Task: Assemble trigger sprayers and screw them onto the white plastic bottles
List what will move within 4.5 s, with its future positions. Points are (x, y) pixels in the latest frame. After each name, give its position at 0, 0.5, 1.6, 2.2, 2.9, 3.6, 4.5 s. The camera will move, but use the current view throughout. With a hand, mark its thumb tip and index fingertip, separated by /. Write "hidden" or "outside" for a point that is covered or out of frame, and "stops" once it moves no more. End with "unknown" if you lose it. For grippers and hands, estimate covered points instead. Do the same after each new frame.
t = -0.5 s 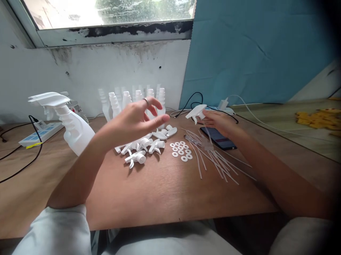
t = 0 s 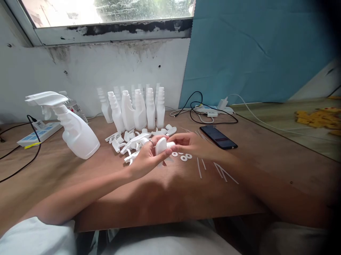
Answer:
white trigger sprayer head: (163, 147) (159, 170) (159, 170) (157, 169) (154, 169) (156, 170) (154, 168)
clear-handled screwdriver: (195, 141) (195, 141) (192, 193) (188, 186) (190, 163) (190, 162) (190, 168)
white ring washer: hidden (163, 165) hidden hidden (157, 165) (159, 165) (156, 163)
left hand: (172, 150)/(169, 137) (163, 157)/(162, 160) (163, 154)/(161, 161) (162, 155)/(159, 158) (161, 155)/(159, 159) (162, 158)/(160, 160) (163, 159)/(160, 160)
right hand: (170, 148)/(166, 147) (200, 148)/(207, 148) (171, 174)/(180, 182) (168, 171)/(176, 179) (172, 162)/(175, 167) stops

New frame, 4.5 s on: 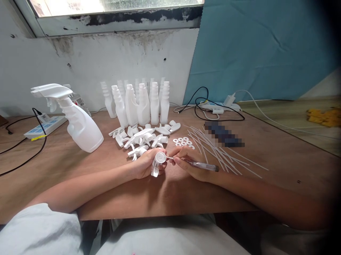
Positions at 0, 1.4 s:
clear-handled screwdriver: (196, 164) (192, 143)
white ring washer: (160, 157) (175, 161)
right hand: (176, 159)/(179, 164) (181, 151)/(189, 151)

